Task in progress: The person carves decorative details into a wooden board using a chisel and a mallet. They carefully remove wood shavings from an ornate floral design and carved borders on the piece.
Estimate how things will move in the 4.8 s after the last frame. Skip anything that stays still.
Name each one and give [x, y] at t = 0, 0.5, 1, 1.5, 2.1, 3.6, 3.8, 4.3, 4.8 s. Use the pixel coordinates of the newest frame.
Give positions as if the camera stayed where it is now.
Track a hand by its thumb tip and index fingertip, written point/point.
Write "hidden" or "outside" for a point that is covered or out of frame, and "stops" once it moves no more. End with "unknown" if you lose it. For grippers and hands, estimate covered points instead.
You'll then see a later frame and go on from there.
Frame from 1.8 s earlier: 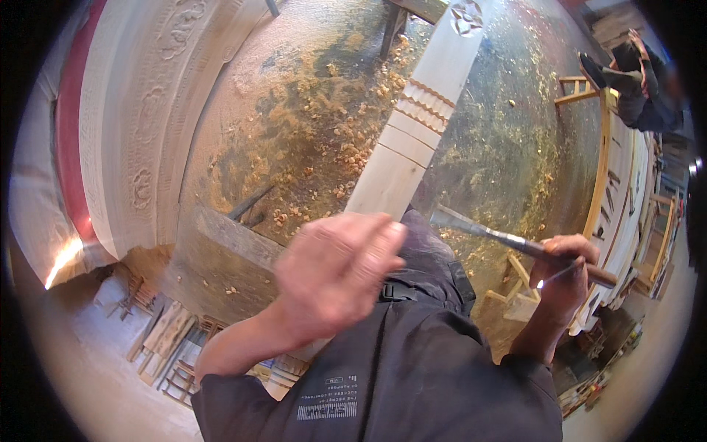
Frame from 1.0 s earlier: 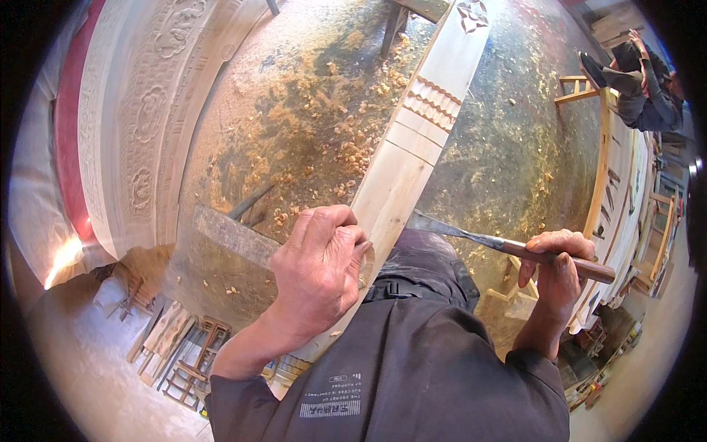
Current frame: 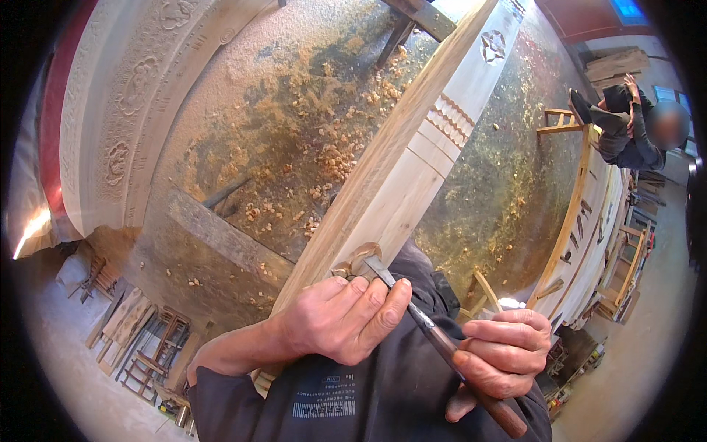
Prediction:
wooden-handled steel chisel: [433, 333] [434, 351] [339, 346] [339, 340] [335, 337] [339, 347] [342, 346] [337, 335] [332, 331]
left hand: [382, 301]/[403, 283] [385, 299]/[413, 276] [363, 307]/[375, 282] [361, 303]/[368, 280] [362, 300]/[367, 276] [366, 312]/[369, 290] [367, 315]/[371, 292] [364, 307]/[364, 279] [360, 304]/[361, 276]
right hand: [444, 404]/[459, 361] outside/[406, 394] [318, 435]/[323, 395] [324, 439]/[323, 391] [311, 437]/[307, 390] [310, 402]/[324, 392] [315, 402]/[331, 393] [301, 424]/[320, 384] [310, 430]/[306, 378]

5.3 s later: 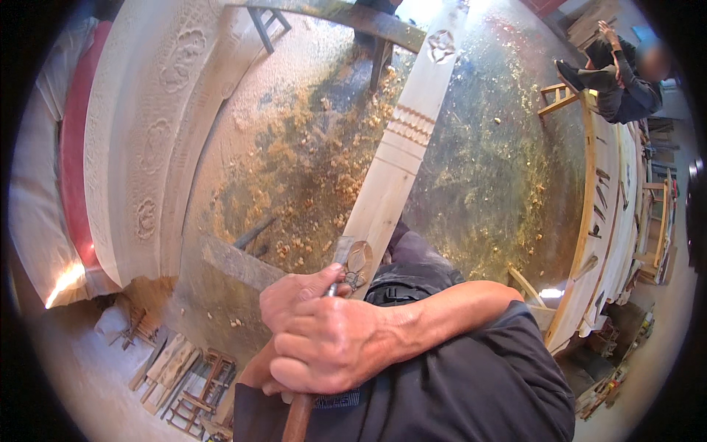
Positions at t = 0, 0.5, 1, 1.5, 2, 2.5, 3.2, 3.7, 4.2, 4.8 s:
wooden-handled steel chisel: [318, 320] [427, 304] [451, 284] [451, 275] [451, 268] [453, 265] [448, 258] [452, 268] [450, 267] [445, 257]
left hand: [334, 292]/[324, 267] [377, 296]/[384, 278] [393, 285]/[413, 258] [395, 283]/[412, 254] [399, 280]/[411, 250] unknown
right hand: [294, 371]/[309, 360] [436, 326]/[420, 292] [461, 297]/[449, 279] [464, 281]/[451, 271] [464, 272]/[452, 264] [467, 267]/[452, 262] [464, 262]/[449, 256] [470, 277]/[455, 267] [464, 273]/[450, 265] [462, 262]/[447, 255]

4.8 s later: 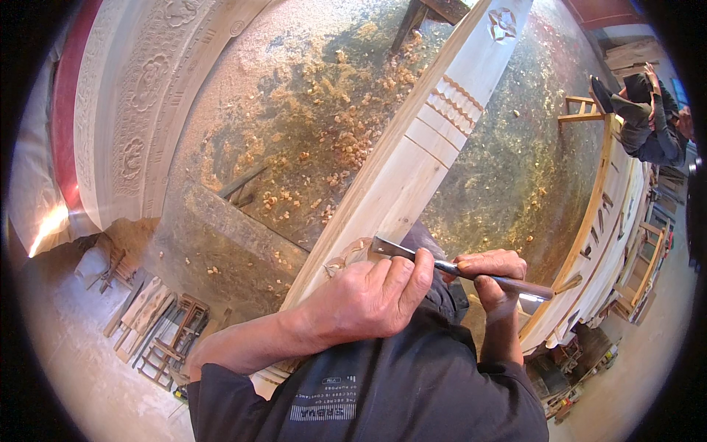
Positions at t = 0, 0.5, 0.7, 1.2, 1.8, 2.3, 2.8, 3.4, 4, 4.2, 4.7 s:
wooden-handled steel chisel: [458, 271] [459, 289] [457, 291] [446, 291] [463, 288] [466, 284] [470, 313] [413, 234] [211, 202] [227, 186] [255, 169]
left hand: [401, 276]/[423, 247] [403, 286]/[425, 261] [402, 286]/[422, 263] [403, 282]/[417, 263] [409, 296]/[430, 280] [410, 321]/[431, 313] [389, 339]/[417, 333] [369, 312]/[350, 298] [317, 237]/[320, 224] [320, 223]/[331, 209] [323, 212]/[332, 208]
right hand: [475, 279]/[459, 266] [470, 299]/[458, 285] [467, 301]/[456, 287] [452, 305]/[440, 286] [488, 303]/[465, 281] [494, 305]/[471, 279] [486, 323]/[472, 306] [382, 216]/[338, 188] [127, 183]/[170, 218] [133, 148]/[187, 201] [161, 98]/[215, 178]

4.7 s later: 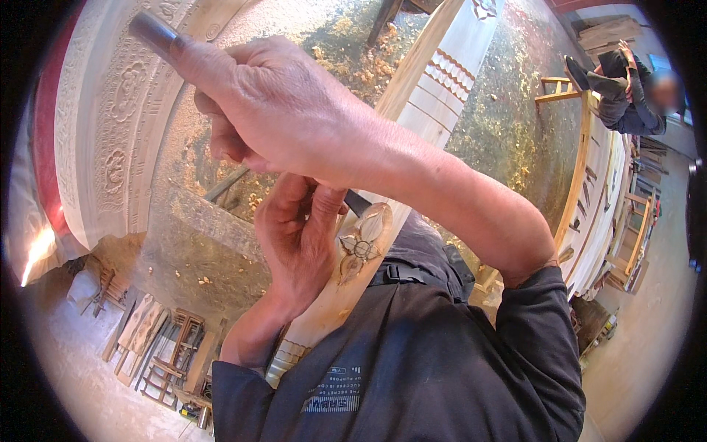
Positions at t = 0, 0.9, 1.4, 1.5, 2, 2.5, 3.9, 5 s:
wooden-handled steel chisel: [268, 130] [297, 119] [291, 117] [292, 116] [296, 113] [296, 118] [326, 86] [319, 107]
left hand: [336, 178]/[343, 175] [346, 164]/[352, 169] [342, 168]/[349, 171] [343, 168]/[349, 169] [342, 165]/[349, 169] [341, 163]/[345, 174] [356, 169]/[354, 162] [354, 156]/[353, 162]
right hand: [179, 47]/[225, 141] [233, 11]/[241, 103] [220, 22]/[242, 109] [226, 15]/[242, 104] [235, 10]/[241, 96] [233, 23]/[242, 101] outside/[282, 55] outside/[270, 71]

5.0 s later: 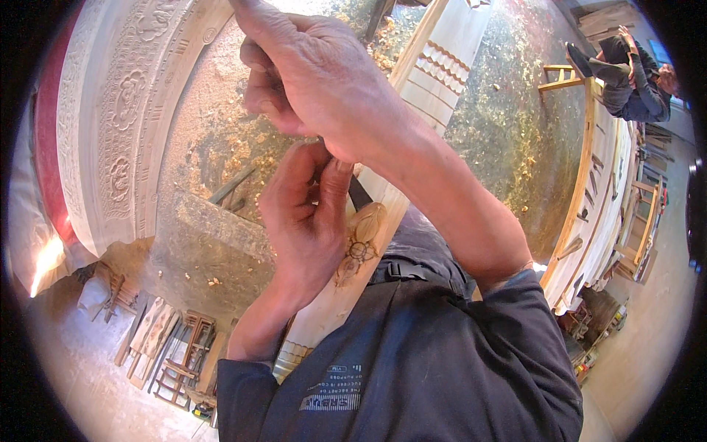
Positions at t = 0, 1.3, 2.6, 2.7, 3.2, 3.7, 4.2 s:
wooden-handled steel chisel: [304, 110] [304, 110] [309, 104] [307, 105] [245, 150] [240, 169] [240, 163]
left hand: [344, 157]/[344, 163] [331, 162]/[344, 160] [335, 156]/[342, 160] [333, 155]/[341, 162] [287, 193]/[301, 173] [307, 200]/[314, 182] [309, 196]/[316, 182]
right hand: [248, 5]/[251, 79] outside/[250, 76] [270, 13]/[267, 75] [277, 11]/[266, 71] [155, 91]/[182, 143] [160, 129]/[186, 168] [162, 112]/[184, 156]

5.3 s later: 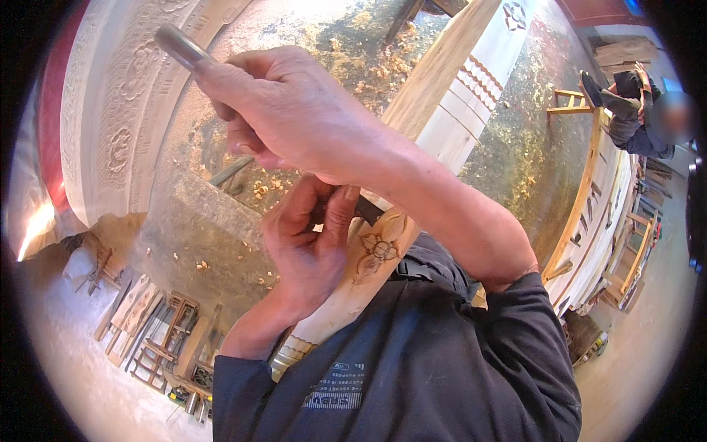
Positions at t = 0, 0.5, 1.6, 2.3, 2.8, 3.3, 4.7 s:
wooden-handled steel chisel: [284, 143] [298, 116] [259, 242] [258, 221] [259, 220] [265, 224] [263, 195]
left hand: [349, 185]/[348, 185] [331, 194]/[339, 178] [306, 220]/[312, 166] [329, 173]/[330, 136] [309, 200]/[323, 161] [281, 245]/[307, 200] [334, 300]/[313, 160]
right hand: [196, 68]/[230, 121] [206, 44]/[240, 105] [198, 266]/[187, 241] [190, 240]/[175, 188] [189, 238]/[176, 193] [193, 243]/[178, 195] [187, 212]/[172, 150]

